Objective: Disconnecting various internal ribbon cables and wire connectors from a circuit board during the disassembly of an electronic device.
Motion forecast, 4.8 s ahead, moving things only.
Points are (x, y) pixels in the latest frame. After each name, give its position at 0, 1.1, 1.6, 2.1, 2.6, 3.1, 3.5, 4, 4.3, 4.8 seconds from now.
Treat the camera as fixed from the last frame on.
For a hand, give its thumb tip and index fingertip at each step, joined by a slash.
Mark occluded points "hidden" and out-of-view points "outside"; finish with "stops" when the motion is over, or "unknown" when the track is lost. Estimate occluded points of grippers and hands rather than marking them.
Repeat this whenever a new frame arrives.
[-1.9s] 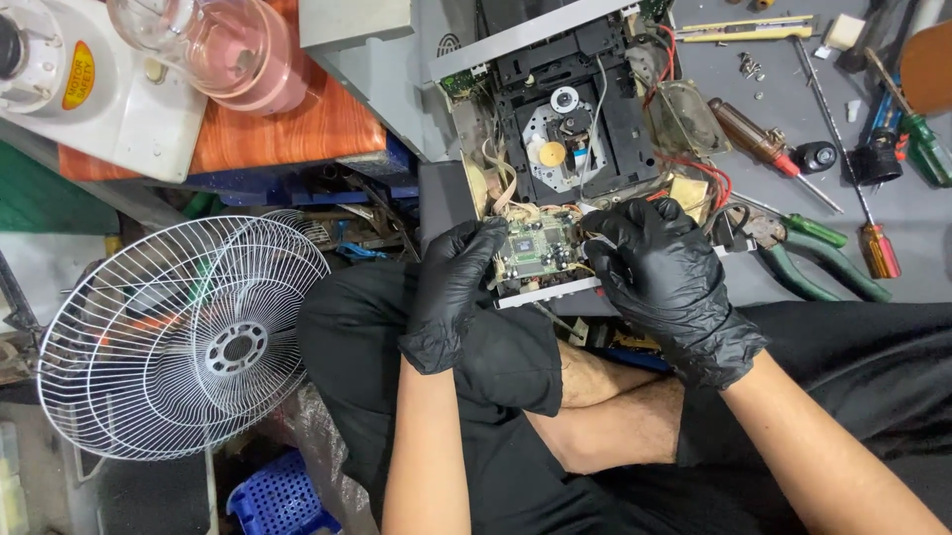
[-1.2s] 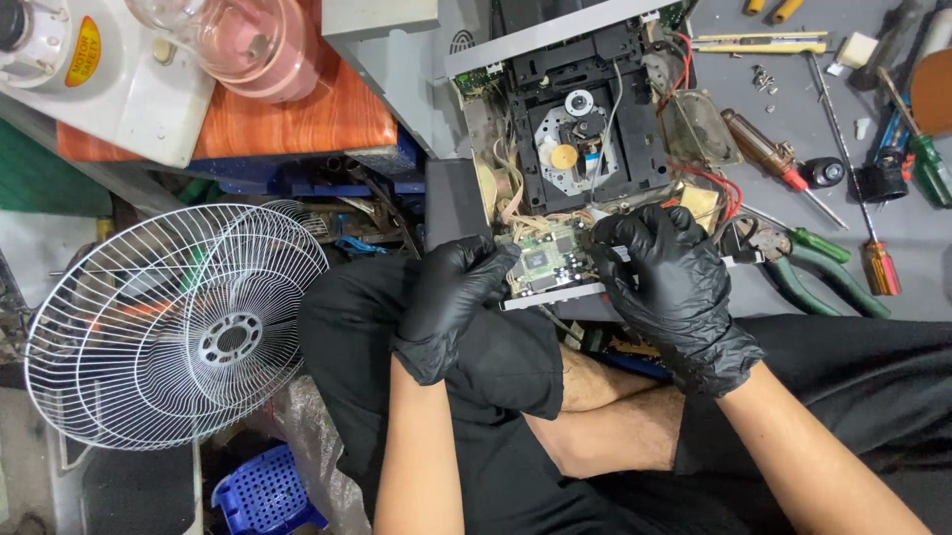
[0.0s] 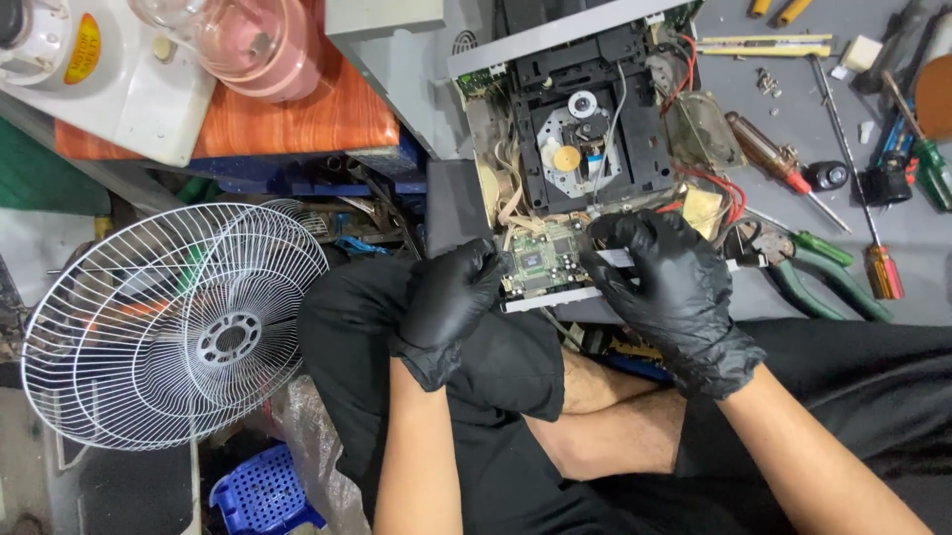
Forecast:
left hand: (500, 269)/(488, 274) (518, 244)/(509, 272) (510, 253)/(500, 274) (515, 254)/(501, 277) (526, 279)/(523, 239) (522, 266)/(520, 248) (534, 275)/(506, 276) (527, 263)/(504, 268) (522, 255)/(498, 267) (518, 262)/(491, 273)
right hand: (600, 265)/(603, 238) (609, 258)/(609, 236) (559, 331)/(560, 249) (543, 347)/(537, 270) (546, 287)/(560, 236) (533, 314)/(550, 290) (542, 314)/(560, 274) (554, 341)/(573, 324) (551, 322)/(567, 310) (548, 326)/(566, 328)

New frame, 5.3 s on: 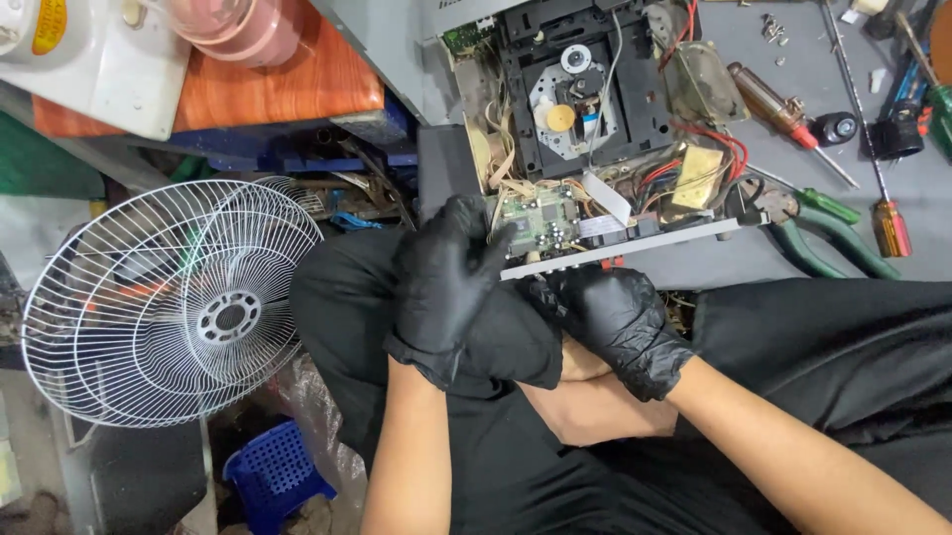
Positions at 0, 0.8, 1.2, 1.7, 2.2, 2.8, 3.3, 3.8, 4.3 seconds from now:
gray cable with white connector: hidden hidden hidden (533, 280) (527, 281) (562, 369) (541, 359) (552, 348) (534, 350)
left hand: (518, 232)/(488, 235) (522, 262)/(522, 251) (520, 258)/(531, 259) (511, 268)/(525, 265) (505, 267)/(507, 267) (506, 270)/(496, 275) (513, 261)/(503, 267) (509, 261)/(507, 262) (503, 258)/(507, 258)
right hand: (542, 301)/(564, 287) (559, 305)/(582, 308) (549, 298)/(573, 299) (537, 292)/(563, 294) (530, 308)/(547, 301) (536, 292)/(536, 313) (524, 294)/(528, 314) (532, 303)/(529, 310) (541, 285)/(527, 306)

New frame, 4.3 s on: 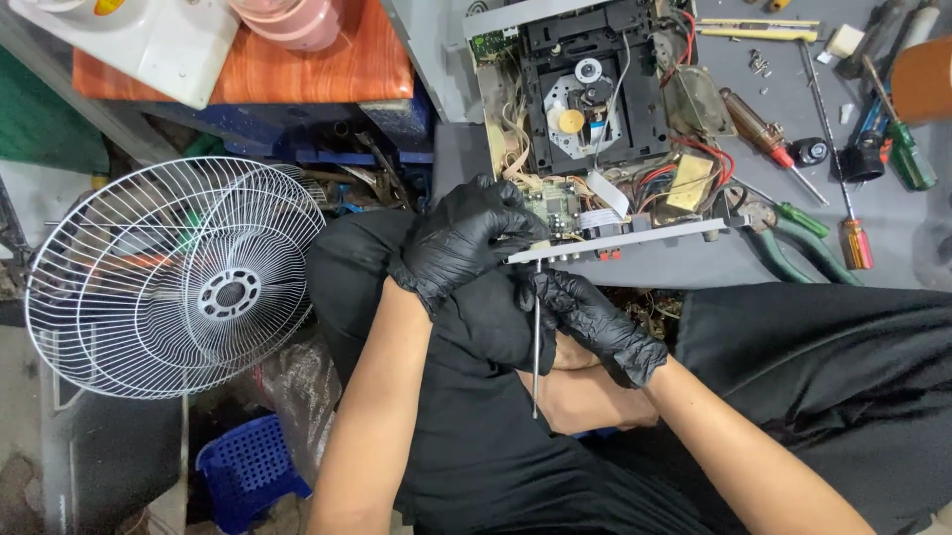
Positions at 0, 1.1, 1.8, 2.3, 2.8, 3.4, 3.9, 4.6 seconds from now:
gray cable with white connector: (537, 339) (542, 336) (546, 337) (539, 337) (538, 331) (537, 334) (569, 330) (580, 320)
left hand: (523, 238)/(527, 238) (518, 245)/(510, 240) (522, 241)/(518, 239) (521, 236)/(489, 245) (531, 237)/(510, 233) (533, 228)/(511, 222) (525, 247)/(522, 180) (541, 241)/(521, 183)
right hand: (549, 277)/(533, 297) (545, 298)/(536, 288) (549, 291)/(536, 292) (548, 281)/(535, 284) (531, 289)/(529, 263) (539, 285)/(531, 269) (538, 277)/(531, 262) (552, 278)/(539, 291)

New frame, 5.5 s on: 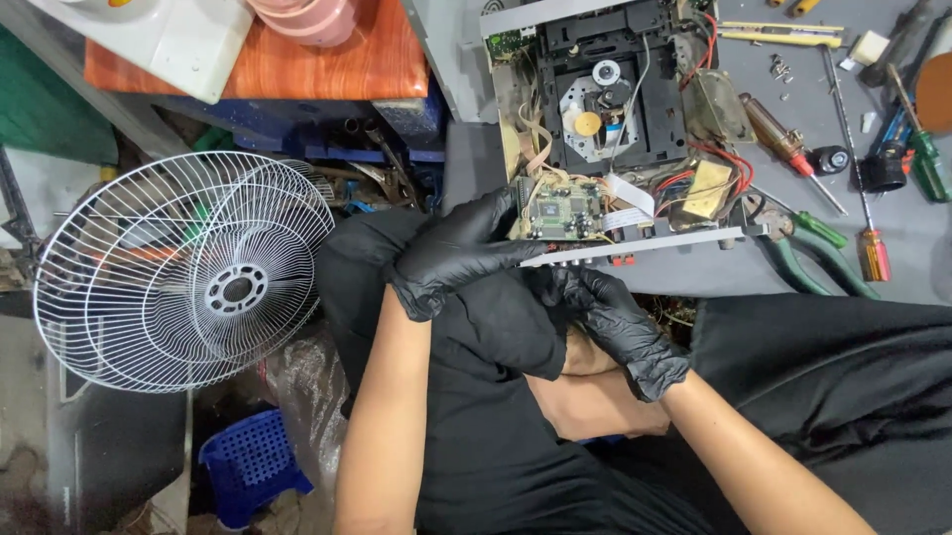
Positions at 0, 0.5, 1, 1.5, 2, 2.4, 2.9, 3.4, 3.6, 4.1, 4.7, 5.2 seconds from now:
gray cable with white connector: hidden hidden hidden (535, 254) (523, 248) (515, 245) (515, 239) (506, 226) (504, 222) (499, 198) (505, 204) (508, 215)
left hand: (556, 245)/(545, 207) (554, 253)/(533, 191) (534, 254)/(530, 201) (488, 241)/(499, 186) (503, 228)/(501, 208) (489, 216)/(487, 212) (477, 187)/(460, 156) (473, 175)/(457, 163) (471, 174)/(460, 162) (499, 178)/(498, 205) (501, 181)/(493, 201) (495, 183)/(495, 192)
right hand: (554, 286)/(549, 282) (550, 285)/(548, 273) (549, 277)/(544, 271) (568, 290)/(565, 280) (571, 288)/(563, 291) (572, 282)/(565, 285) (568, 279)/(559, 281) (565, 283)/(561, 280) (570, 290)/(566, 283) (555, 279)/(554, 278) (559, 281)/(564, 265) (557, 281)/(577, 260)

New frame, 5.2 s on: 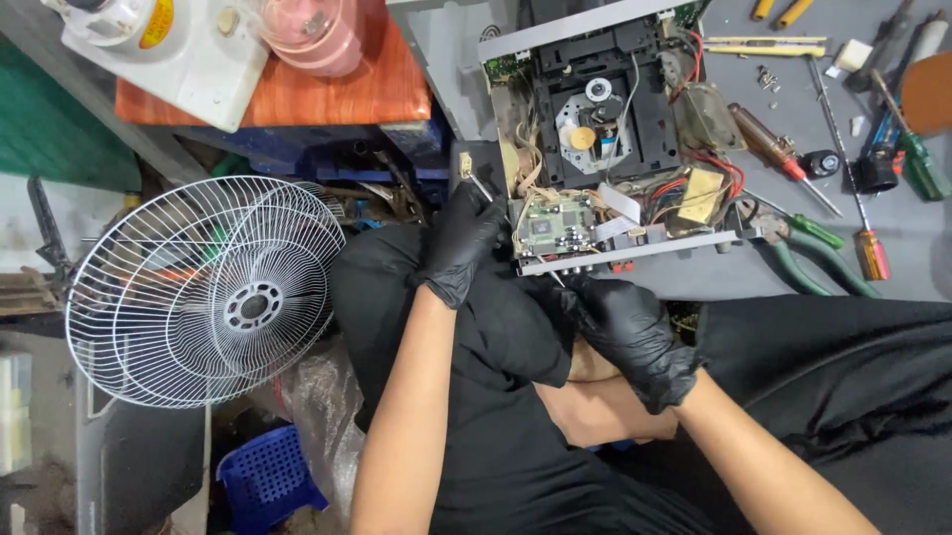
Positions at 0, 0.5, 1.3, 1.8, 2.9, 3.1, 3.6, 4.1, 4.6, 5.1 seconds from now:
gray cable with white connector: (512, 230) (479, 196) (501, 228) (491, 200) (508, 231) (506, 237) (511, 250) (513, 249) (503, 232) (504, 227)
left hand: (498, 200)/(498, 209) (488, 187)/(495, 197) (486, 198)/(493, 195) (496, 196)/(504, 198) (518, 233)/(522, 236) (504, 226)/(500, 230) (478, 194)/(466, 217) (477, 200)/(467, 203) (467, 171)/(456, 161) (476, 173)/(464, 158)
right hand: (561, 294)/(580, 273) (518, 262)/(506, 251) (538, 262)/(539, 219) (533, 260)/(536, 235) (535, 263)/(533, 227) (544, 258)/(540, 223) (538, 260)/(533, 216) (532, 260)/(532, 225) (522, 259)/(524, 218) (523, 262)/(522, 220)

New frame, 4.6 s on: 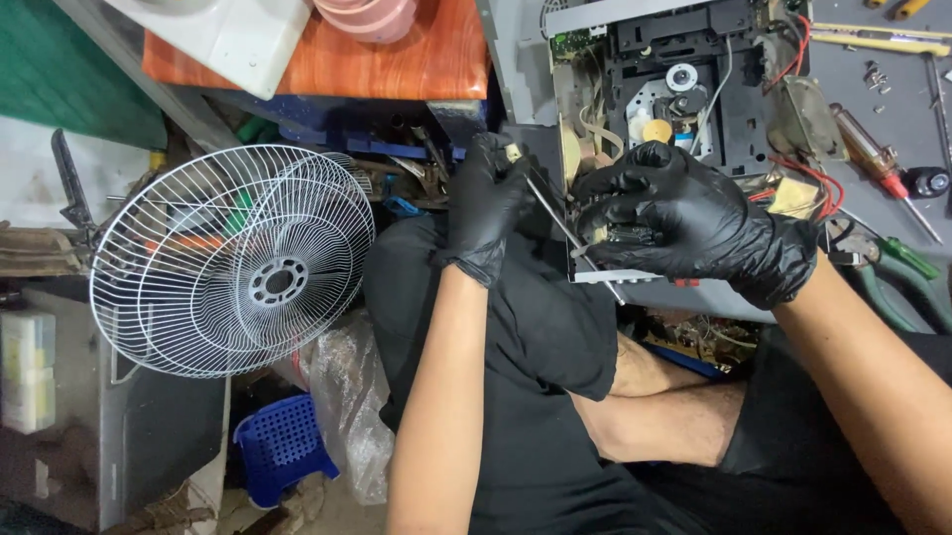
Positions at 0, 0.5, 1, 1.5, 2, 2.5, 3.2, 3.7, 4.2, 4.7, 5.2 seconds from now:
small green circuit board: (619, 232) (621, 235) (620, 238) (609, 247) (618, 243) (631, 234) (633, 231) (640, 228) stops
gray cable with white connector: (564, 229) (565, 223) (565, 220) (567, 216) (569, 220) (618, 291) (653, 310) (653, 310) (653, 310) (637, 302) (625, 295)
left hand: (527, 158)/(515, 147) (535, 162)/(523, 144) (535, 160)/(518, 141) (541, 159)/(524, 139) (557, 175)/(537, 135) (563, 203)/(557, 222) (578, 241)/(561, 254) (610, 247)/(599, 229) (620, 245)/(609, 232) (633, 249)/(613, 245) (636, 247)/(613, 242)
right hand: (586, 261)/(592, 216) (588, 264)/(591, 218) (589, 263)/(594, 204) (608, 318)/(596, 231) (607, 288)/(601, 218) (587, 246)/(598, 201) (622, 249)/(605, 211) (623, 246)/(603, 205) (645, 267)/(645, 239) (621, 332)/(637, 308) (619, 321)/(625, 299)

